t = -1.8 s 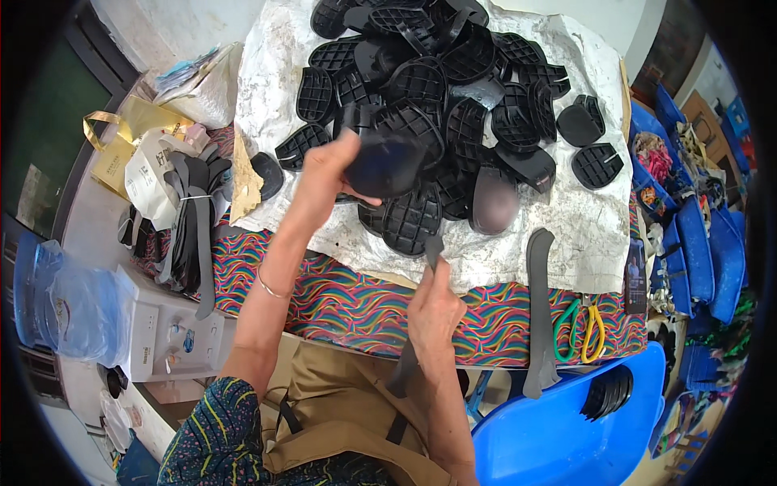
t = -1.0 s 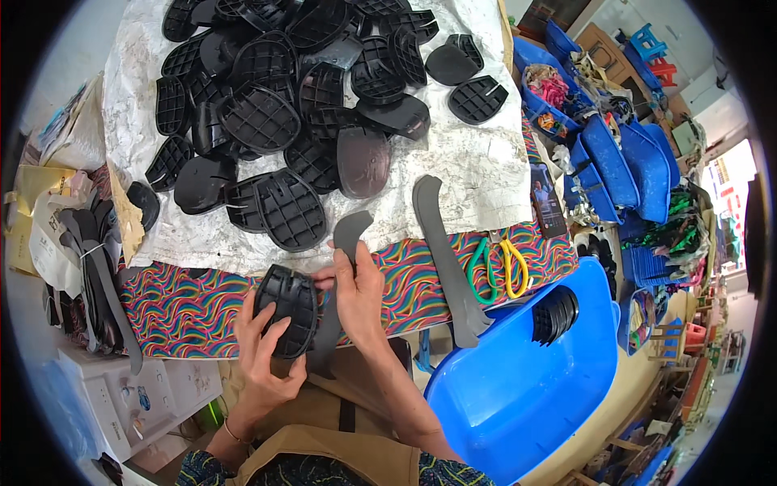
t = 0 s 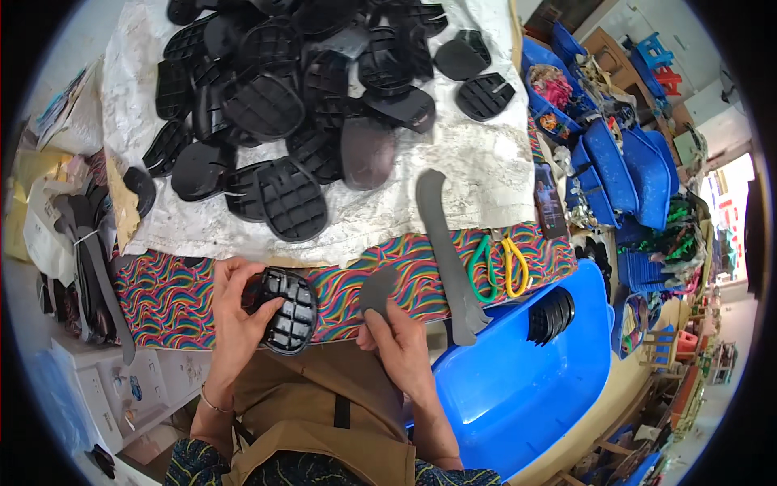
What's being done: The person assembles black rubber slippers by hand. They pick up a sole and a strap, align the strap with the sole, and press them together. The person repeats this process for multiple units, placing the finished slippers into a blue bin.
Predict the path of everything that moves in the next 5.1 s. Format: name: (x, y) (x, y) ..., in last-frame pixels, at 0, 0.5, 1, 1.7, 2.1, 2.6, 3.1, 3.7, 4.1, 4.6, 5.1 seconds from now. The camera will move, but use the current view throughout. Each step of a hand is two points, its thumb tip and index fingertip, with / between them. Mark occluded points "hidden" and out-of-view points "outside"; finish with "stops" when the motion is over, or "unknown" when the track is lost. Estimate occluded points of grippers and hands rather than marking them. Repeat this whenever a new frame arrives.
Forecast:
black plastic heel sole with grid underside: (283, 310) (301, 322) (328, 318) (335, 314) (327, 300) (328, 291) (322, 299) (303, 362) (301, 358) (311, 368) (288, 373)
dark gray curved strap strip: (378, 304) (372, 302) (372, 301) (374, 307) (371, 310) (378, 323) (365, 334) (341, 337) (327, 345) (344, 357) (313, 354)
left hand: (279, 304)/(263, 270) (299, 309)/(300, 278) (324, 300)/(332, 276) (329, 297)/(338, 277) (316, 274)/(324, 258) (318, 265)/(322, 251) (309, 278)/(303, 254) (229, 334)/(229, 272) (306, 367)/(319, 305) (295, 376)/(323, 319) (291, 365)/(295, 339)
right hand: (373, 313)/(369, 318) (368, 304)/(359, 302) (371, 306)/(368, 278) (372, 305)/(368, 275) (374, 320)/(365, 292) (372, 338)/(362, 324) (377, 329)/(365, 312) (356, 350)/(334, 319) (359, 340)/(351, 327) (394, 346)/(394, 339) (379, 359)/(382, 346)

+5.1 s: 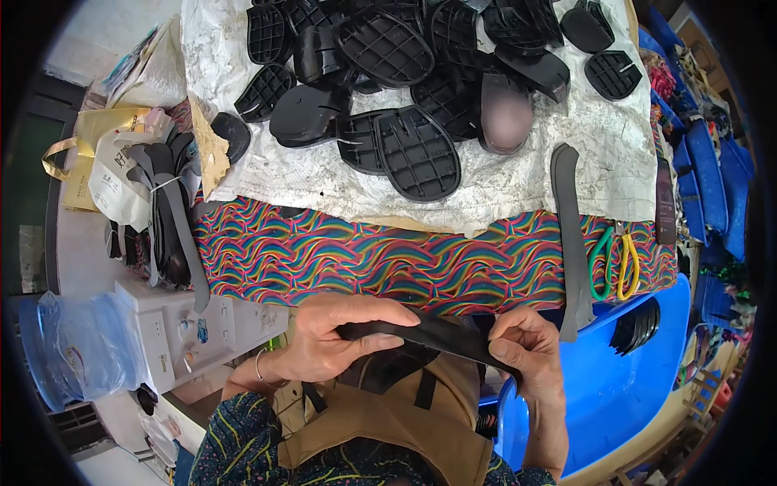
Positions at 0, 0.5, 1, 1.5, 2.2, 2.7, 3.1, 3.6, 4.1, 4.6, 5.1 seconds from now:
black plastic heel sole with grid underside: (395, 352) (406, 334) (426, 313) (464, 297) (478, 295) (489, 296) (492, 301) (461, 288) (468, 295) (468, 307) (494, 292)
dark gray curved strap strip: (425, 333) (428, 286) (439, 253) (484, 245) (488, 240) (505, 251) (514, 273) (469, 251) (478, 251) (487, 260) (519, 234)
left hand: (399, 343)/(412, 315) (405, 306)/(403, 269) (425, 276)/(422, 242) (468, 270)/(472, 236) (473, 265)/(477, 229) (483, 272)/(489, 239) (479, 295)/(482, 271) (451, 272)/(438, 244) (463, 270)/(455, 237) (478, 295)/(478, 217) (427, 246)/(474, 236)
right hand: (492, 346)/(498, 332) (458, 349)/(467, 338) (471, 320)/(469, 316) (494, 318)/(487, 299) (504, 321)/(505, 296) (490, 344)/(484, 321) (477, 350)/(486, 311) (488, 314)/(475, 293) (494, 305)/(502, 281) (507, 289)/(503, 268) (541, 290)/(536, 263)

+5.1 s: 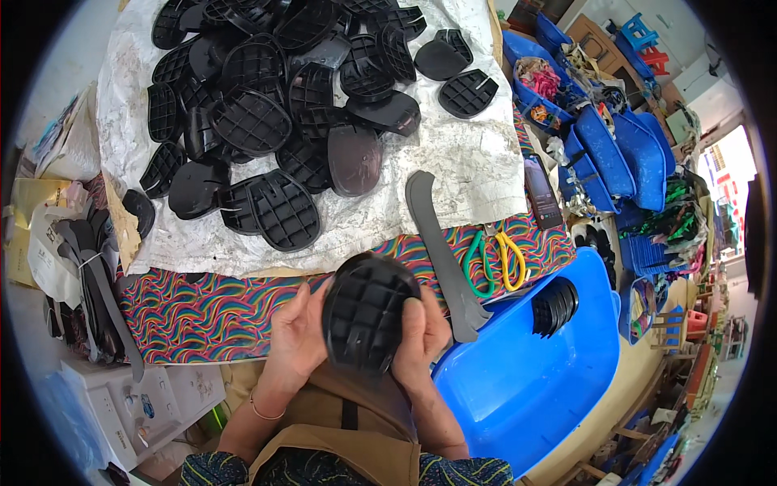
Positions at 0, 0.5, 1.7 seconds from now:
black plastic heel sole with grid underside: (368, 313) (386, 302) (371, 322)
dark gray curved strap strip: (378, 260) (401, 252) (380, 276)
left hand: (300, 287)/(344, 271) (348, 305)/(363, 289) (355, 294)/(350, 272)
right hand: (408, 302)/(400, 280) (427, 293)/(414, 275) (406, 307)/(396, 289)

